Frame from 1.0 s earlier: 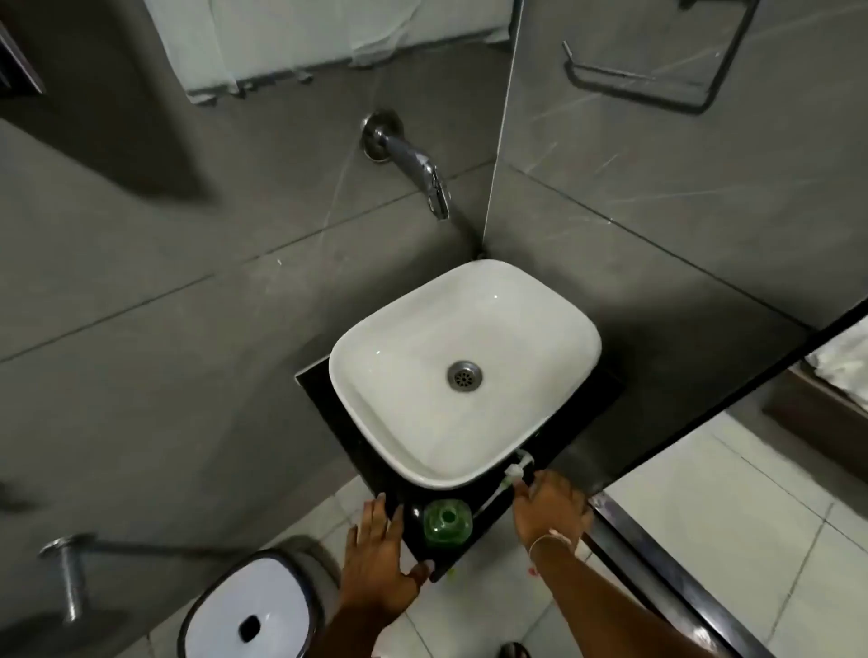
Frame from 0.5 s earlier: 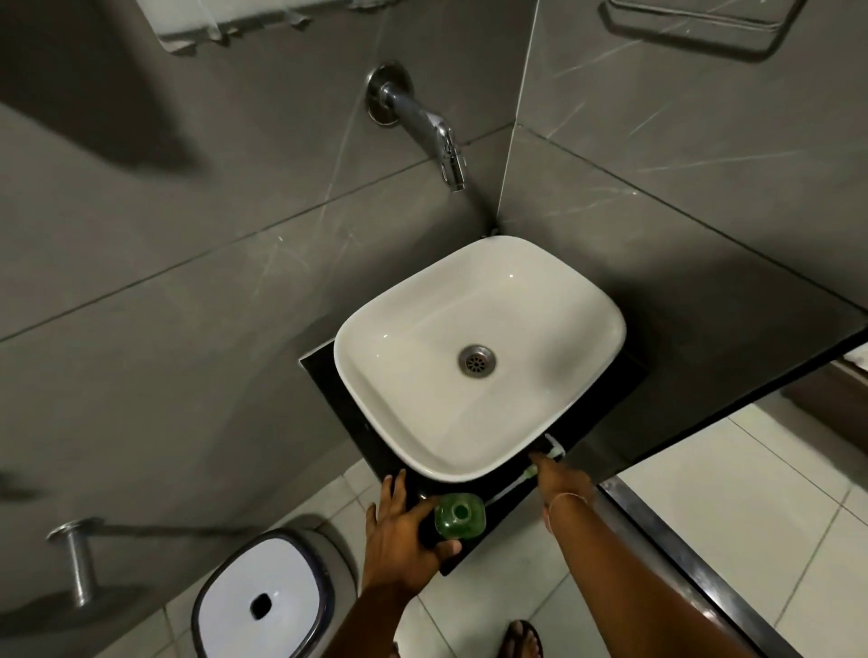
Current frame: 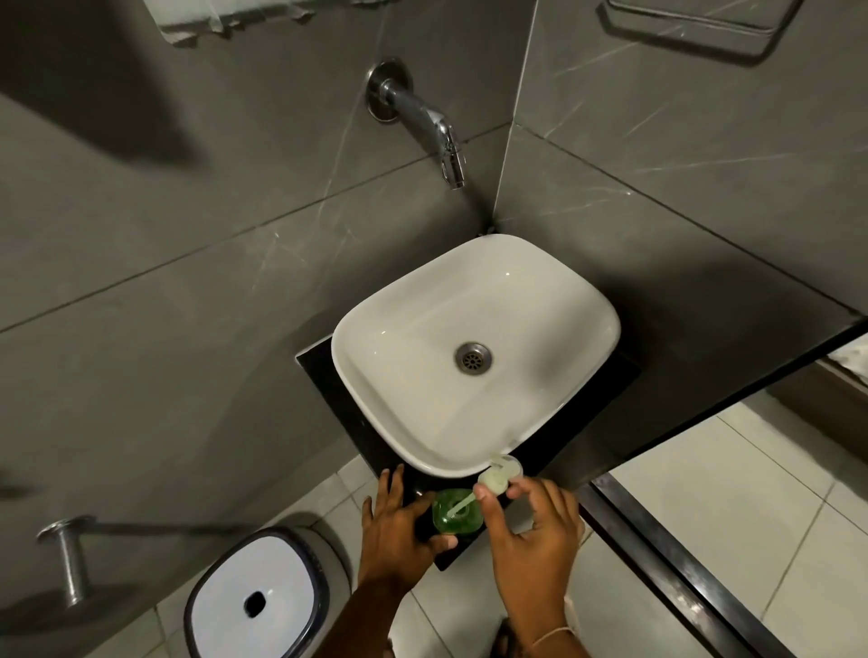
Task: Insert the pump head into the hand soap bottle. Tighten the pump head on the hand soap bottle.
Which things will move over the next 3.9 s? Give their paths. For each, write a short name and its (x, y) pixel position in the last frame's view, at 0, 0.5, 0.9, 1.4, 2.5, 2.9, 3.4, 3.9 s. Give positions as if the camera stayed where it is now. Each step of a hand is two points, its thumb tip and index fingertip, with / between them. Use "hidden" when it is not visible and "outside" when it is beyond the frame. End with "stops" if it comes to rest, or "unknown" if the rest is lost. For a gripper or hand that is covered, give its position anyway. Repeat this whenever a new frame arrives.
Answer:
white soap pump head with tube: (499, 475) (483, 482) (458, 501) (463, 506) (459, 509) (457, 505) (463, 505) (465, 508)
right hand: (480, 491)/(500, 495) (470, 496)/(490, 490) (442, 518)/(467, 502) (432, 517)/(470, 511) (439, 523)/(458, 499) (436, 518)/(459, 506) (433, 512)/(471, 505) (439, 520)/(458, 497)

